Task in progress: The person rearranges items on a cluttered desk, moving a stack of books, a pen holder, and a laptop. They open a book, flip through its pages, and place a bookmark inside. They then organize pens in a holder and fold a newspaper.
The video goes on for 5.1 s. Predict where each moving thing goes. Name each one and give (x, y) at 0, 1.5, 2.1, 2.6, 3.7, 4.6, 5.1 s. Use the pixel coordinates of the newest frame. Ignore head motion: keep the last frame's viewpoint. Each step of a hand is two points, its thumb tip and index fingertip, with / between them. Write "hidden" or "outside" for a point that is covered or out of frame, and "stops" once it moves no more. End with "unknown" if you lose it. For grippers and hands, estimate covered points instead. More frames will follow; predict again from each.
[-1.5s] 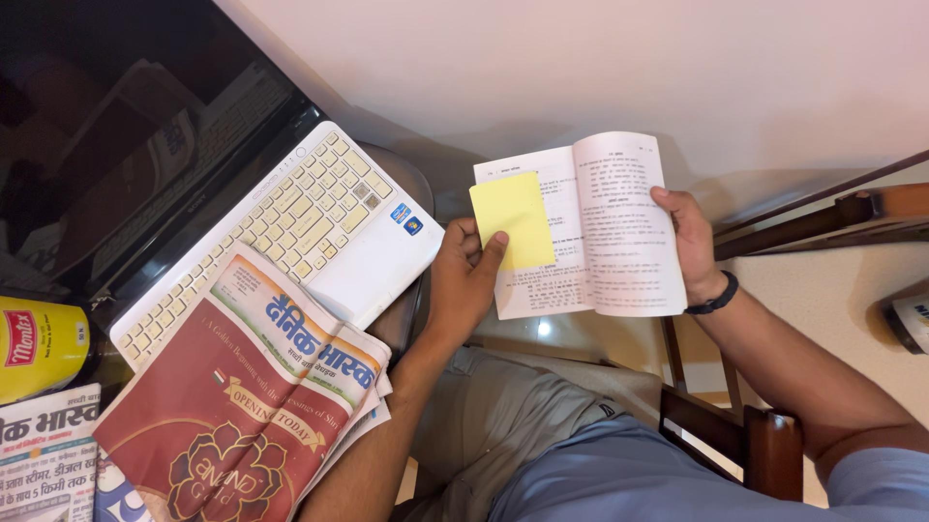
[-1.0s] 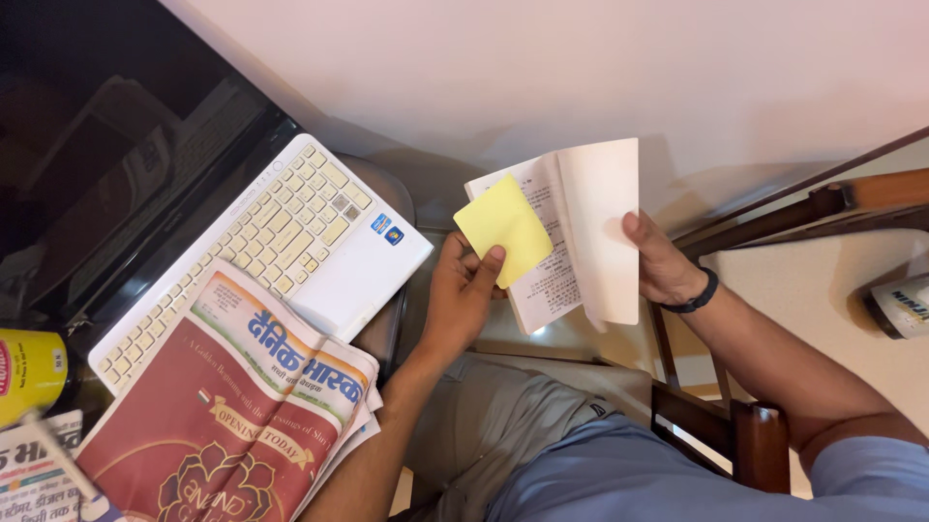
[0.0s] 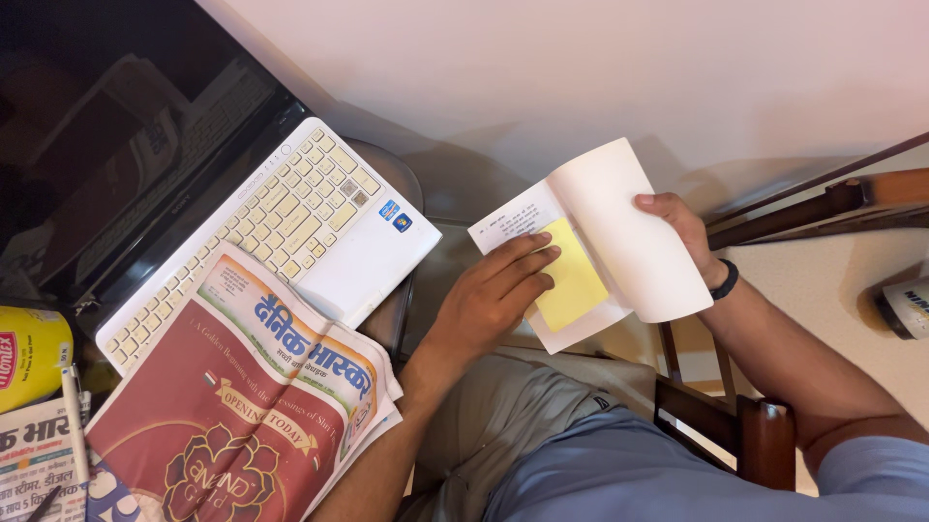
white paperback book: (592, 244) (585, 243) (576, 248) (584, 243) (548, 259) outside outside
yellow sticky note: (563, 276) (559, 278) (542, 262) (543, 263) hidden hidden hidden
left hand: (534, 289)/(542, 280) (589, 330)/(557, 267) (575, 295)/(564, 259) (537, 272)/(513, 241) (530, 283)/(476, 235) outside outside
right hand: (643, 198)/(597, 206) (640, 207)/(592, 212) (629, 211)/(586, 224) (640, 208)/(591, 209) (566, 236)/(556, 199) outside outside

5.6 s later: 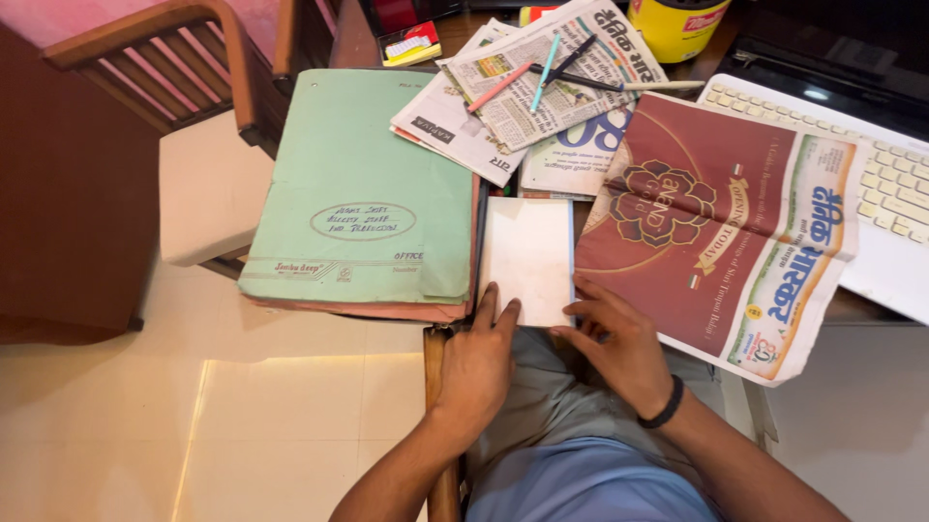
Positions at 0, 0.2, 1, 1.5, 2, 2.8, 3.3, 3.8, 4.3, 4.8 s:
white paperback book: (527, 261) (526, 255) (539, 240) stops
yellow and black pen holder: (678, 17) (678, 17) (678, 17) (661, 20) (652, 26) outside (683, 234) (652, 234) stops
teal pen: (544, 74) (544, 74) (544, 74) (544, 74) (544, 74) (544, 74) (544, 74) (545, 69) (545, 2) (702, 71)
left hand: (500, 348)/(511, 303) (502, 345)/(512, 304) (542, 56)/(528, 61) (544, 83)/(532, 91) (544, 100)/(534, 106) (543, 104)/(534, 108) (547, 101)/(535, 104) (531, 99)/(528, 86) (536, 59)/(536, 34) (662, 128)/(680, 112)
right hand: (559, 332)/(570, 310) (552, 327)/(566, 309) (704, 107)/(712, 83) (673, 37)/(690, 11) (645, 40)/(673, 21) (695, 6)/outside (711, 283)/(746, 243) (671, 284)/(741, 220) (661, 284)/(723, 225) (657, 279)/(721, 220)

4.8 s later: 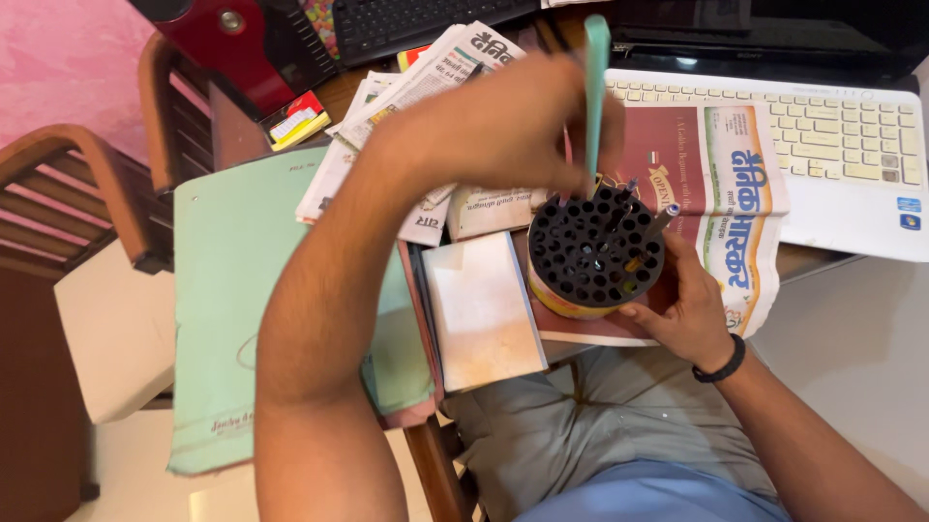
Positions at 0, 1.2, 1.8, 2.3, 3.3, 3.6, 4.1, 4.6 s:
teal pen: (595, 104) (564, 175) (541, 202) (541, 213) (541, 232) stops
beige pen with blue end: (554, 94) (554, 94) (554, 94) (554, 94) (554, 94) (554, 94) (551, 91) (503, 68)
left hand: (570, 187)/(584, 164) (521, 230)/(540, 219) (526, 223)/(548, 217) (534, 213)/(543, 220) (502, 100)/(512, 89) (535, 144)/(534, 121) (526, 88)/(532, 88) (505, 22)/(485, 27)

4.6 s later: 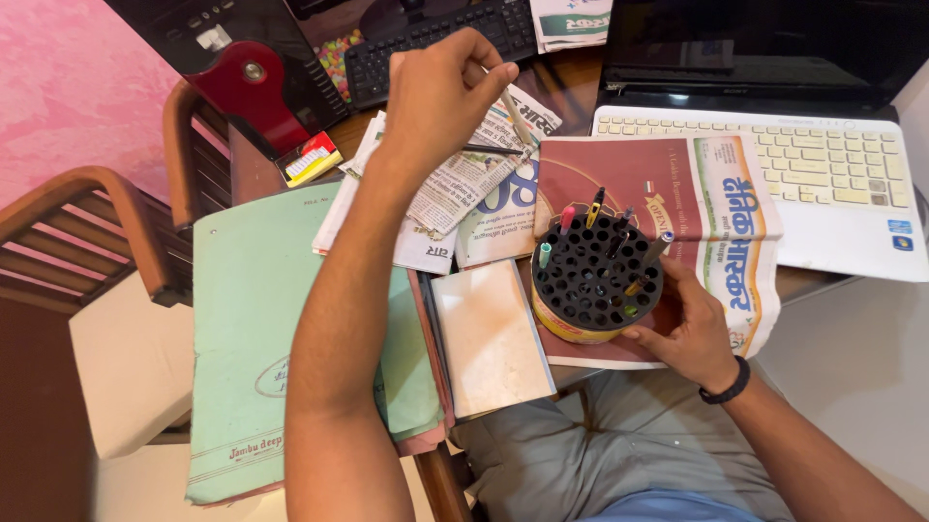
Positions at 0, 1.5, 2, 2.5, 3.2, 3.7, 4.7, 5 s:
beige pen with blue end: (509, 106) (604, 232) (600, 238) (622, 269) (595, 227) (587, 238) (583, 257) (584, 258)
left hand: (511, 67)/(492, 71) (575, 271)/(595, 256) (569, 266)/(594, 259) (572, 261)/(592, 249) (575, 251)/(599, 250) (571, 268)/(591, 262) stops

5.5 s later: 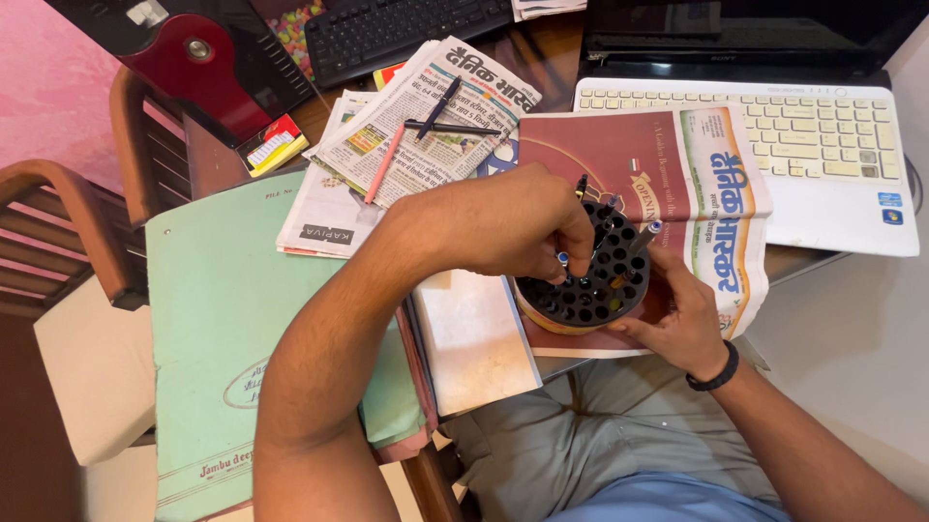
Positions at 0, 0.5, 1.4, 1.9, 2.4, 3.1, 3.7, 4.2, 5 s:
dark blue pen: (438, 107) (438, 107) (438, 107) (438, 107) (438, 107) (438, 107) (438, 107) (438, 107) (446, 129)
left hand: (549, 277)/(576, 265) (548, 271)/(573, 262) (554, 271)/(575, 258) (551, 275)/(570, 261) (544, 281)/(563, 266) (542, 270)/(567, 269) (500, 140)/(503, 132) (440, 135)/(436, 108) (432, 146)/(434, 133)

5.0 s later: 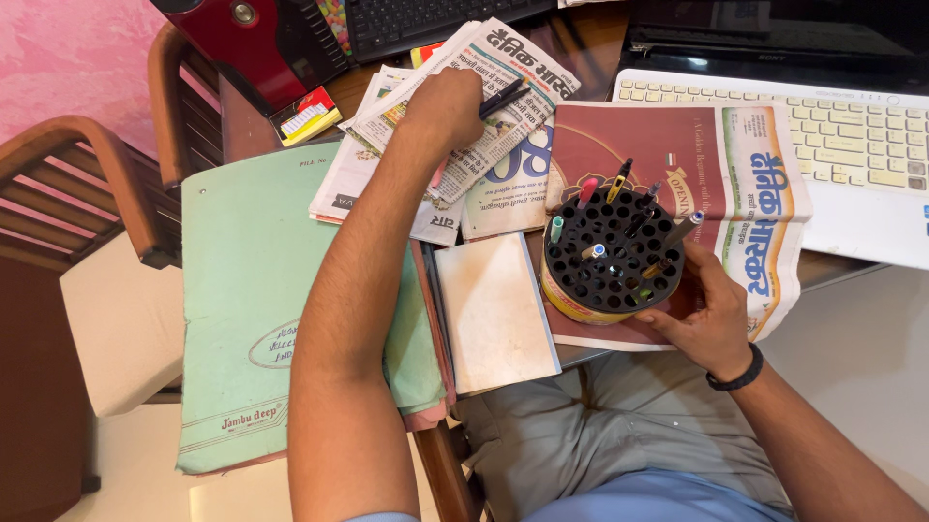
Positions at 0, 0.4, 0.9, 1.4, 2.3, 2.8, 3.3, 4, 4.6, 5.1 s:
yellow and black pen holder: (611, 255) (610, 256) (611, 254) (611, 255) (603, 261) (597, 271) (602, 293) stops
pink pen: (438, 171) hidden hidden hidden hidden hidden (633, 431) (549, 407) (479, 387) (477, 372)
dark blue pen: (491, 101) (484, 101) (484, 105) (484, 103) (479, 59) hidden hidden hidden hidden hidden
slim black pen: (498, 106) (489, 105) (489, 109) (488, 107) (488, 52) hidden outside (714, 409) (702, 399) (728, 389)
left hand: (465, 125)/(467, 112) (460, 134)/(458, 111) (446, 115)/(446, 99) (443, 115)/(443, 97) (444, 77)/(446, 58) (589, 255)/(586, 215) (623, 394)/(611, 358) (558, 333)/(543, 299) (507, 331)/(485, 301) (497, 322)/(477, 298)
right hand: (636, 316)/(680, 239) (636, 317)/(679, 241) (634, 315)/(678, 239) (634, 315)/(678, 240) (628, 318)/(672, 243) (644, 318)/(673, 235) (687, 347)/(686, 298) (666, 294)/(676, 268) (667, 301)/(660, 260) (699, 285)/(739, 226)

